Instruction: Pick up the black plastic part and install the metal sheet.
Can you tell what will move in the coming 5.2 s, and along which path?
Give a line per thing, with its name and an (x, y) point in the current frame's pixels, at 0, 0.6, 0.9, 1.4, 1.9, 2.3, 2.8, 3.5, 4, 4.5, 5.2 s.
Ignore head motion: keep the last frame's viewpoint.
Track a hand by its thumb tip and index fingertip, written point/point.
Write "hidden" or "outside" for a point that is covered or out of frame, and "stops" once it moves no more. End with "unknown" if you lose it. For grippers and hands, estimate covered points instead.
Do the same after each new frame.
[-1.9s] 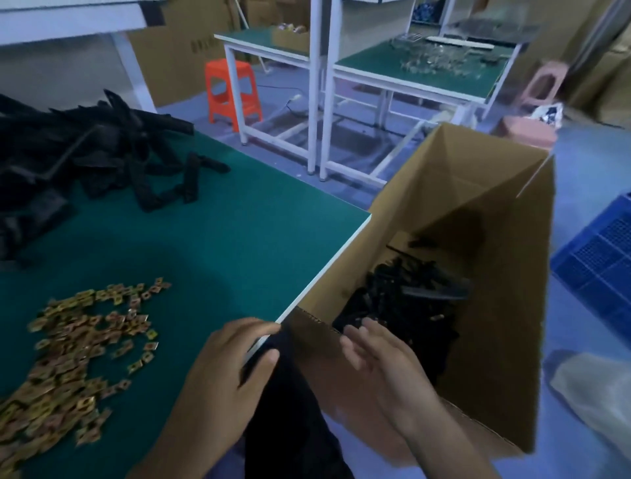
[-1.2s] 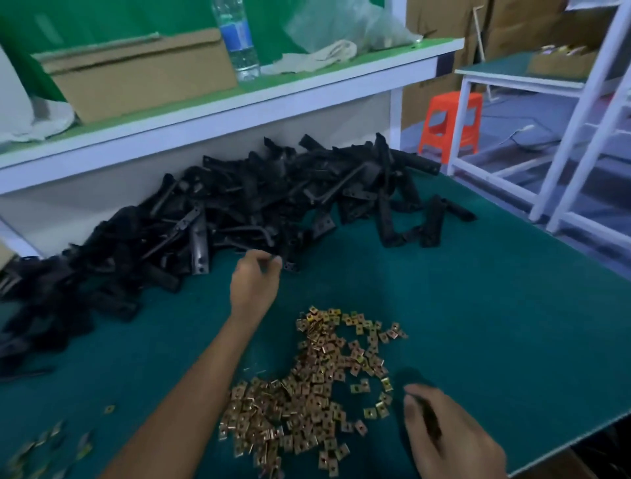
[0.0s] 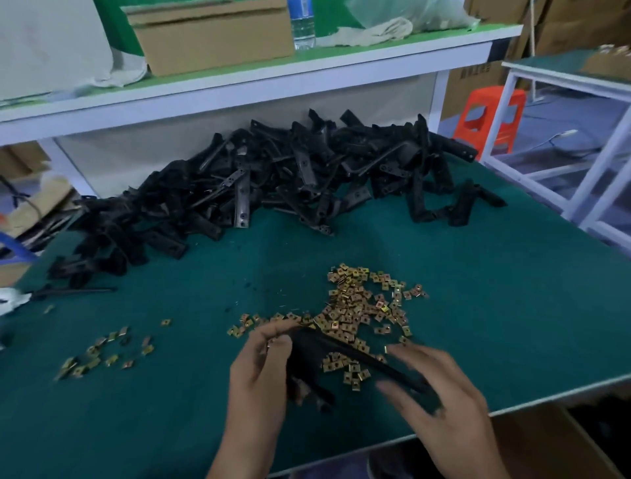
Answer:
black plastic bracket: (330, 351) (396, 297) (385, 302) (388, 303) (392, 303) (387, 306) (364, 325) (360, 332) (360, 335) (365, 334) (375, 314)
small brass metal clip: hidden hidden hidden hidden hidden hidden (311, 271) (324, 300) (325, 305) (331, 310) (353, 283)
left hand: (278, 335)/(297, 330) (340, 286)/(335, 285) (339, 296)/(328, 299) (308, 291)/(310, 288) (315, 307)/(306, 307) (302, 284)/(302, 283) (304, 270)/(317, 267) (322, 294)/(337, 291) (321, 301)/(334, 299) (337, 318)/(337, 297) (315, 300)/(315, 298)
right hand: (378, 388)/(390, 341) (409, 336)/(407, 325) (386, 346)/(403, 320) (394, 348)/(408, 319) (390, 346)/(410, 320) (395, 348)/(406, 320) (387, 357)/(392, 332) (389, 353)/(388, 336) (388, 353)/(389, 334) (391, 349)/(390, 336) (405, 338)/(405, 325)

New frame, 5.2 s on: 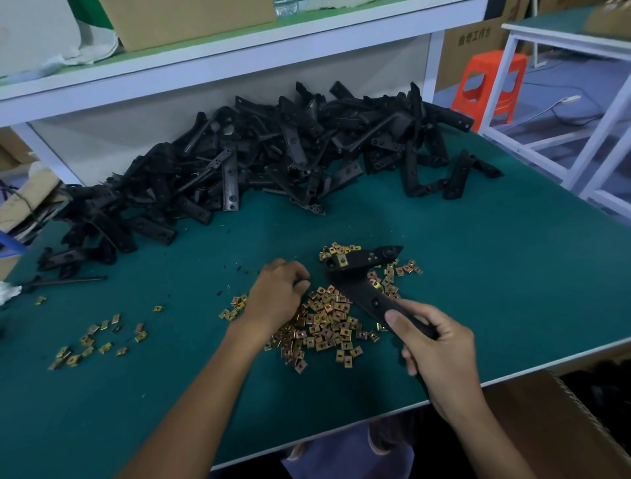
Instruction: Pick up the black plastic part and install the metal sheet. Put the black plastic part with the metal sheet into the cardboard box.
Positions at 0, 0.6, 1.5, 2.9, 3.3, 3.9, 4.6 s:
black plastic bracket: (365, 291) (343, 314) (345, 318) (369, 309) (519, 423) hidden hidden
small brass metal clip: (342, 261) (312, 297) hidden (336, 282) (487, 361) hidden hidden
small brass metal clip: hidden (329, 253) (335, 275) (364, 271) (528, 375) hidden hidden
left hand: (307, 281)/(307, 279) (322, 254)/(330, 246) (331, 273)/(338, 270) (351, 294)/(342, 274) (504, 380)/(505, 354) (438, 344)/(452, 326) (317, 196)/(300, 189)
right hand: (395, 314)/(396, 301) (379, 330)/(379, 314) (379, 330)/(378, 317) (398, 327)/(397, 319) outside (552, 422)/(550, 400) (402, 316)/(399, 318)

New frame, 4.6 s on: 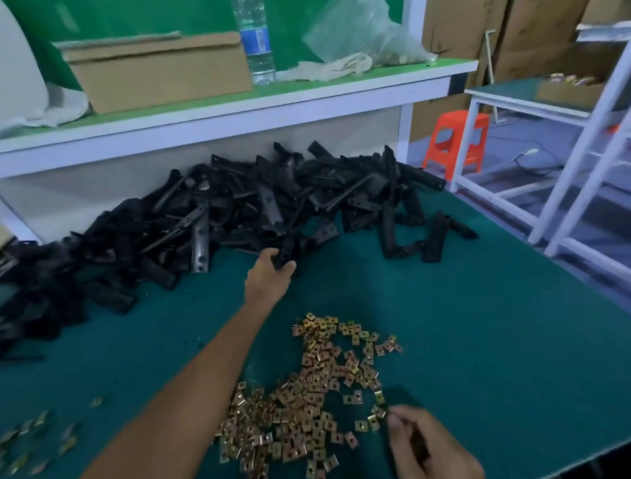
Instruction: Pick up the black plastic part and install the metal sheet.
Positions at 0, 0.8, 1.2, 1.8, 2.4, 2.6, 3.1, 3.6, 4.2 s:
black plastic bracket: (286, 249) (190, 297) (252, 405) (361, 365) (361, 366) (350, 368) (333, 385) stops
small brass metal clip: hidden hidden hidden hidden (301, 330) (273, 339) (280, 359) (286, 381) (284, 387)
left hand: (292, 260)/(274, 250) (178, 310)/(169, 303) (193, 390)/(210, 364) (283, 330)/(295, 327) (296, 328)/(296, 328) (271, 336)/(280, 326) (262, 362)/(271, 353) (279, 382)/(286, 375) (276, 384)/(281, 380)
right hand: (383, 415)/(380, 421) (382, 429)/(379, 435) (380, 424)/(372, 384) (373, 419)/(378, 384) (371, 424)/(375, 384) (365, 424)/(367, 385) (343, 438)/(347, 401) (344, 437)/(344, 407) (346, 436)/(342, 400)

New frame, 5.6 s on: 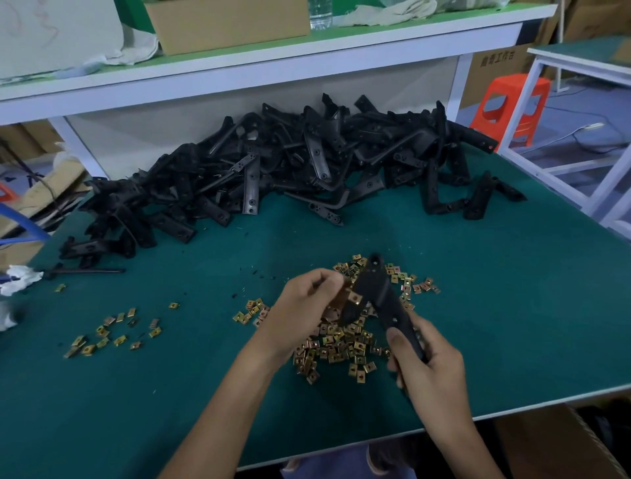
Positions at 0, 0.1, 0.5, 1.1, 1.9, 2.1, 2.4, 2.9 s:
black plastic bracket: (385, 296) (395, 293) (387, 296) (369, 306) (365, 310) (363, 313) (364, 311) (489, 355)
small brass metal clip: (354, 297) (368, 290) (356, 296) (337, 315) (334, 321) (330, 325) (332, 324) (455, 310)
small brass metal clip: hidden hidden hidden (321, 273) (337, 288) (364, 292) (409, 297) (493, 308)
left hand: (343, 279)/(350, 288) (335, 265)/(344, 269) (334, 268)/(332, 271) (320, 278)/(326, 267) (334, 289)/(334, 270) (340, 296)/(346, 281) (342, 294)/(346, 276) (448, 321)/(449, 303)
right hand: (393, 332)/(390, 313) (399, 331)/(398, 311) (395, 328)/(395, 309) (383, 339)/(382, 314) (378, 341)/(373, 317) (376, 343)/(370, 315) (377, 343)/(374, 316) (456, 405)/(455, 382)

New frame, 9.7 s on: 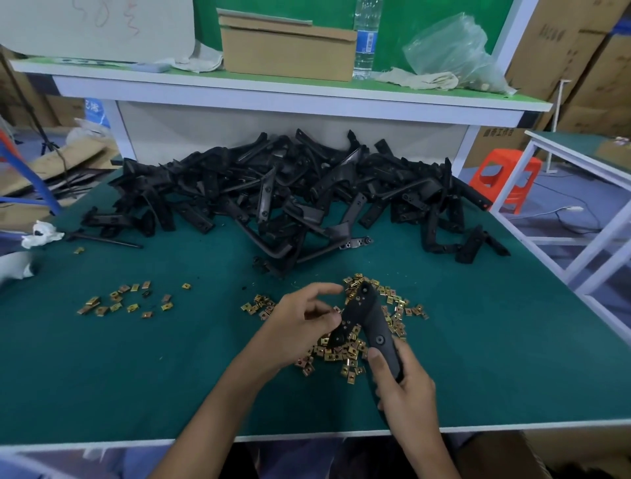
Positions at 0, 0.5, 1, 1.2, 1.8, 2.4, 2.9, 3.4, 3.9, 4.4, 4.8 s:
small brass metal clip: (337, 312) hidden hidden hidden (342, 320) (342, 322) (341, 322) (341, 323) (336, 328) stops
small brass metal clip: hidden hidden hidden hidden hidden hidden hidden (311, 310) (333, 294) (329, 292) (336, 299)
left hand: (340, 313)/(345, 285) (340, 329)/(355, 287) (341, 333)/(355, 297) (342, 334)/(356, 301) (310, 333)/(308, 333) (313, 340)/(307, 340) (316, 357)/(317, 354) (316, 315)/(325, 304) (333, 298)/(336, 291) (327, 293)/(329, 286) (331, 294)/(341, 301)

